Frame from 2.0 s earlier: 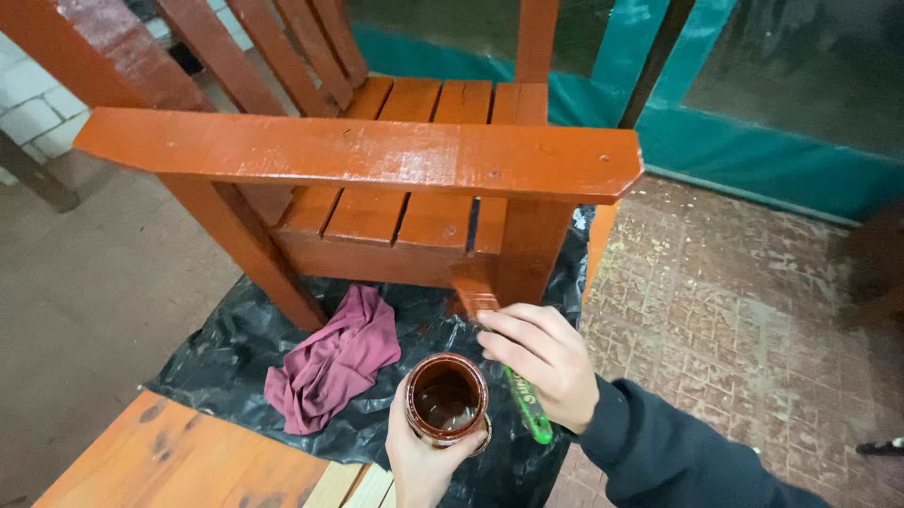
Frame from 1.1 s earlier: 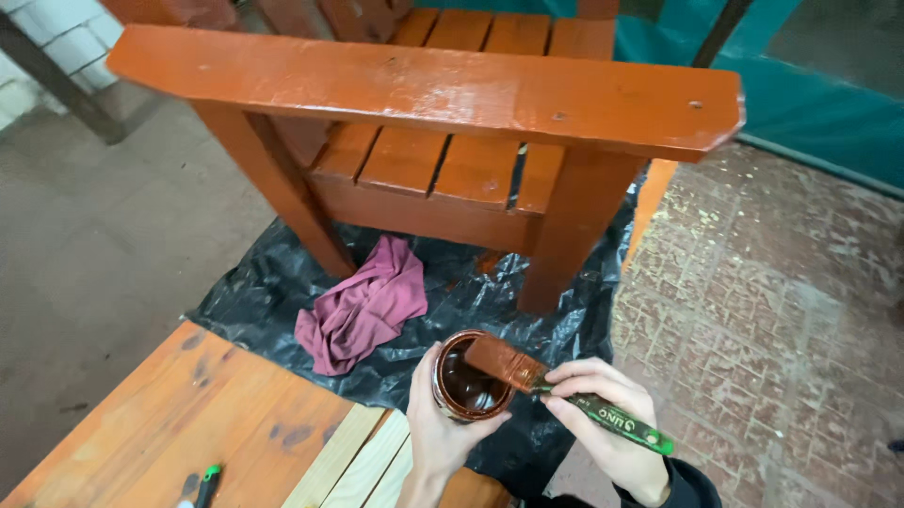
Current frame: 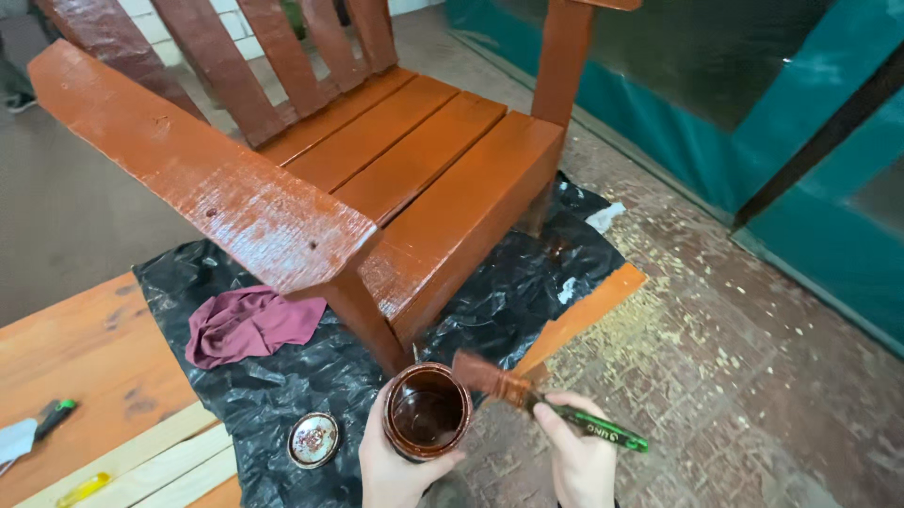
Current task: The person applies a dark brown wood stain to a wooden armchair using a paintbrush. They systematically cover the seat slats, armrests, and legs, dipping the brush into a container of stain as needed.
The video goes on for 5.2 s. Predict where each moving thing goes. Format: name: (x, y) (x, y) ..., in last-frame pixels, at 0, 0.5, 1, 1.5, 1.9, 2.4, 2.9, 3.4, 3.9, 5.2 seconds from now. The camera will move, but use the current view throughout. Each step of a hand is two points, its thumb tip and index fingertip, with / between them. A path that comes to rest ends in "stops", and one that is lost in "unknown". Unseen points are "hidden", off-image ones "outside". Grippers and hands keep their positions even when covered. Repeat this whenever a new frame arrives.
green-handled paintbrush: (545, 404) (495, 320) (560, 242) (561, 222) (594, 200) (570, 236) (577, 231) (579, 214) (571, 247) (579, 218)
open can of brown wood stain: (427, 412) (446, 396) (498, 362) (513, 399) (524, 351) (506, 315) (555, 279) (572, 311) (561, 310) (553, 329)
left hand: (464, 448)/(403, 378) (485, 420)/(411, 374) (546, 367)/(458, 358) (559, 391)/(474, 411) (568, 352)/(484, 351) (549, 321)/(464, 309) (592, 276)/(518, 283) (607, 296)/(538, 325) (598, 299)/(525, 324) (590, 315)/(514, 345)
right hand: (541, 408)/(553, 401) (484, 327)/(487, 318) (553, 244)/(556, 244) (555, 225)/(557, 223) (590, 198)/(588, 200) (565, 240)/(563, 241) (581, 231)/(569, 222) (576, 215)/(574, 213) (568, 256)/(569, 249) (575, 216)/(574, 217)

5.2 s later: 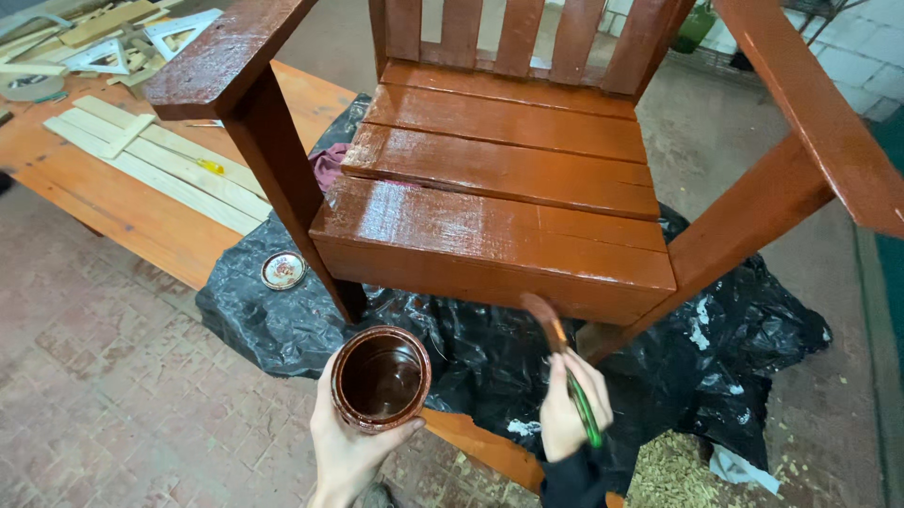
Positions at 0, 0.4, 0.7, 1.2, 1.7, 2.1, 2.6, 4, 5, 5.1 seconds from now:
green-handled paintbrush: (564, 363) (482, 358) (406, 340) (491, 359) (355, 324) (385, 341) (347, 324) (446, 338) (512, 350) (491, 364)
open can of brown wood stain: (381, 380) (370, 383) (321, 387) (319, 359) (259, 361) (267, 372) (237, 377) (325, 358) (398, 344) (408, 342)
left hand: (419, 416)/(345, 346) (405, 423)/(339, 349) (350, 430)/(293, 351) (338, 409)/(302, 318) (287, 405)/(237, 327) (297, 408)/(237, 343) (274, 413)/(202, 350) (351, 401)/(300, 324) (424, 388)/(377, 308) (433, 389)/(384, 307)
right hand: (562, 356)/(562, 356) (471, 351)/(476, 349) (393, 343)/(396, 336) (487, 350)/(489, 351) (347, 329)/(348, 319) (378, 339)/(376, 337) (342, 333)/(339, 323) (438, 338)/(437, 333) (504, 355)/(502, 347) (481, 363)/(485, 356)

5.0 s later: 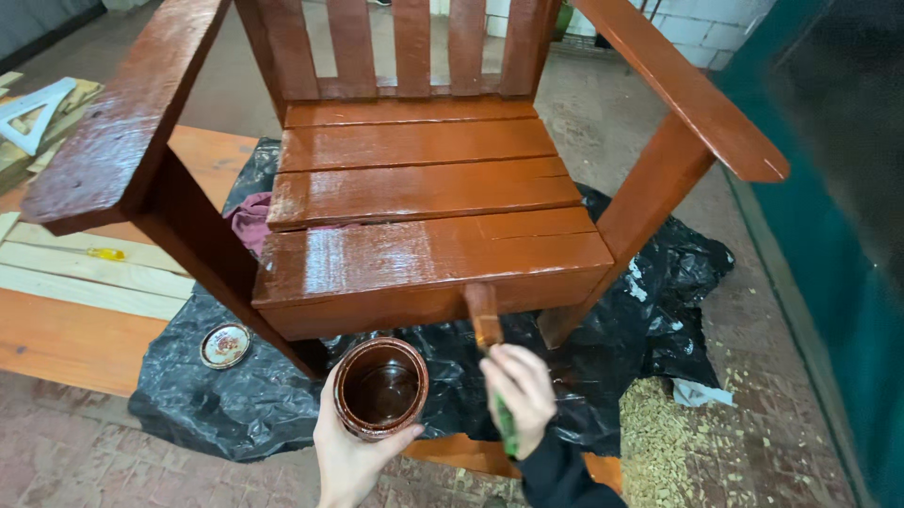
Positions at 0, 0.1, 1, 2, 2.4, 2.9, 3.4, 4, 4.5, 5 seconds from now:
green-handled paintbrush: (493, 361) (476, 380) (550, 358) (594, 369) (652, 336) (633, 338) (630, 349) (614, 354) (699, 277) (657, 302)
open can of brown wood stain: (380, 389) (389, 384) (454, 360) (516, 362) (543, 362) (547, 362) (536, 359) (557, 343) (536, 349) (544, 353)
left hand: (418, 425)/(347, 359) (427, 422)/(355, 356) (491, 398)/(422, 332) (550, 401)/(488, 332) (576, 403)/(517, 327) (580, 405)/(522, 326) (568, 403)/(515, 323) (582, 390)/(537, 304) (559, 395)/(520, 310) (567, 405)/(533, 311)
right hand: (487, 368)/(483, 361) (467, 382)/(468, 374) (543, 368)/(545, 358) (589, 372)/(589, 362) (644, 336)/(644, 334) (624, 347)/(624, 339) (620, 348)/(620, 344) (599, 357)/(601, 346) (690, 279)/(684, 271) (640, 306)/(645, 296)

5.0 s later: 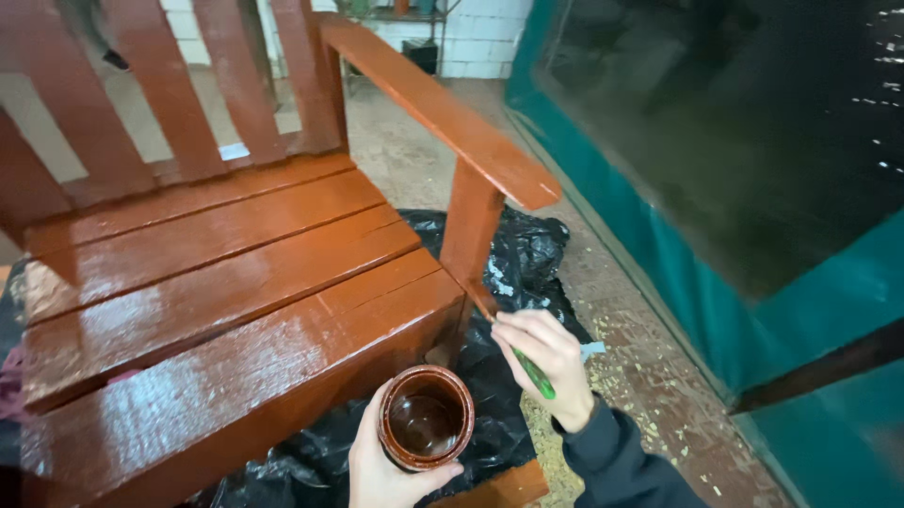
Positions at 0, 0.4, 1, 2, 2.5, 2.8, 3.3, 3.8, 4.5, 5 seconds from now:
green-handled paintbrush: (504, 333) (541, 278) (524, 315) (552, 309) (537, 312) (528, 336) (547, 278) (522, 341) (593, 259) (560, 305)
open can of brown wood stain: (425, 419) (434, 415) (447, 409) (473, 389) (470, 400) (458, 404) (439, 424) (464, 403) (511, 378) (502, 359)
left hand: (462, 464)/(402, 379) (474, 459)/(423, 373) (488, 450)/(429, 368) (516, 422)/(440, 359) (514, 431)/(435, 368) (503, 432)/(427, 370) (481, 458)/(414, 381) (508, 436)/(428, 368) (557, 392)/(469, 369) (546, 373)/(462, 346)
right hand: (493, 340)/(493, 332) (532, 284)/(526, 275) (515, 325)/(511, 315) (537, 317)/(537, 309) (528, 322)/(525, 313) (524, 352)/(517, 340) (535, 284)/(535, 279) (513, 346)/(511, 340) (583, 263)/(582, 259) (552, 317)/(554, 310)

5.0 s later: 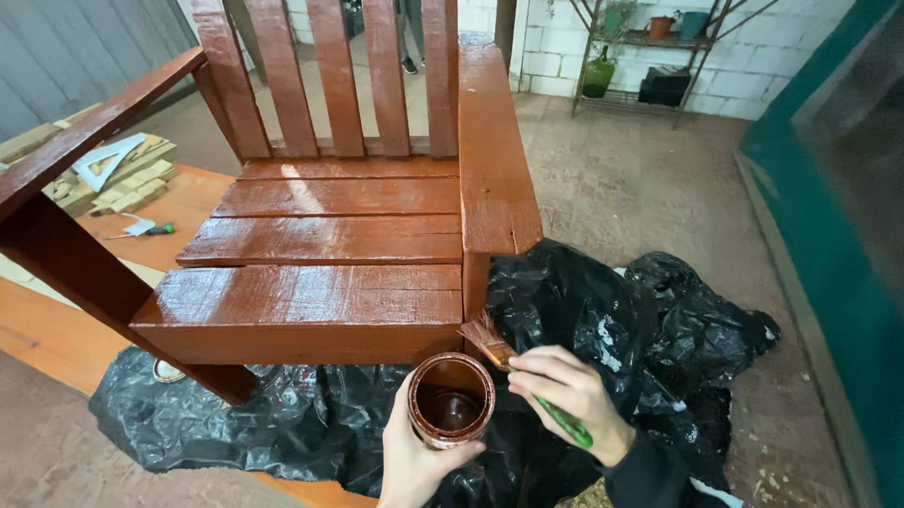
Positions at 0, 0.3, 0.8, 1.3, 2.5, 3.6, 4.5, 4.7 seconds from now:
green-handled paintbrush: (523, 378) (551, 327) (561, 325) (584, 306) (598, 255) (568, 293) (563, 268) (563, 292)
open can of brown wood stain: (451, 401) (461, 404) (513, 430) (504, 425) (555, 389) (537, 399) (582, 358) (576, 367)
left hand: (484, 441)/(424, 366) (500, 439)/(430, 373) (564, 446)/(467, 410) (556, 448)/(462, 401) (601, 385)/(512, 389) (587, 397)/(492, 399) (627, 351)/(535, 366) (621, 360)/(532, 376)
right hand: (508, 386)/(510, 379) (534, 329)/(533, 324) (553, 336)/(553, 333) (570, 312)/(571, 308) (587, 265)/(590, 263) (560, 307)/(564, 299) (558, 284)/(564, 278) (564, 306)/(565, 299)

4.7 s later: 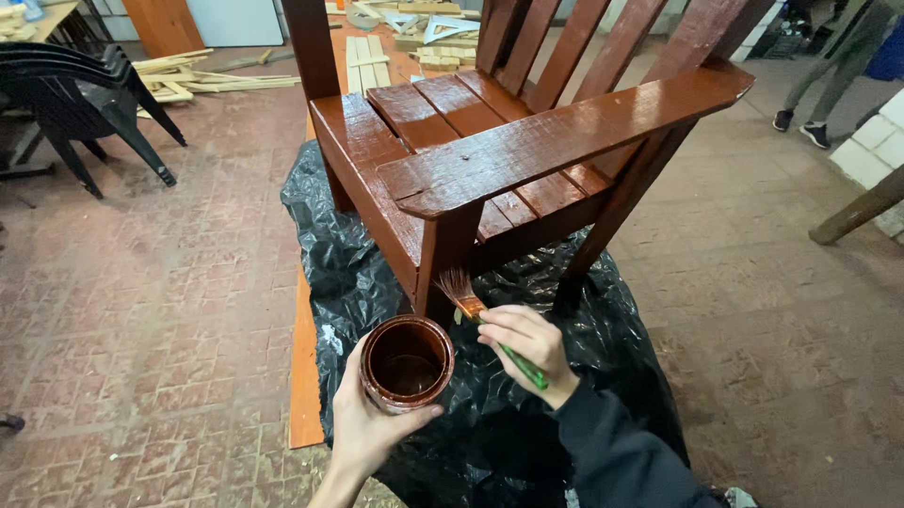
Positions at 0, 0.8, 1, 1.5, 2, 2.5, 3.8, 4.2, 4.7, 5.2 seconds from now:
green-handled paintbrush: (489, 326) (457, 343) (444, 357) (452, 308) (428, 364) (444, 324) (484, 316) (466, 360) (500, 310) (475, 353)
open can of brown wood stain: (407, 364) (373, 359) (366, 358) (360, 357) (359, 355) (373, 357) (400, 377) (405, 381) (404, 383) (412, 382)
left hand: (439, 406)/(378, 330) (402, 400)/(348, 327) (396, 398)/(346, 325) (386, 399)/(337, 326) (383, 398)/(338, 323) (397, 400)/(349, 322) (428, 425)/(380, 342) (434, 425)/(380, 346) (436, 426)/(376, 351) (445, 423)/(382, 348)
right hand: (479, 336)/(479, 329) (446, 348)/(447, 345) (440, 362)/(436, 358) (439, 305)/(440, 293) (426, 374)/(422, 367) (438, 324)/(436, 319) (467, 323)/(475, 318) (460, 366)/(451, 360) (498, 315)/(487, 315) (477, 365)/(467, 356)

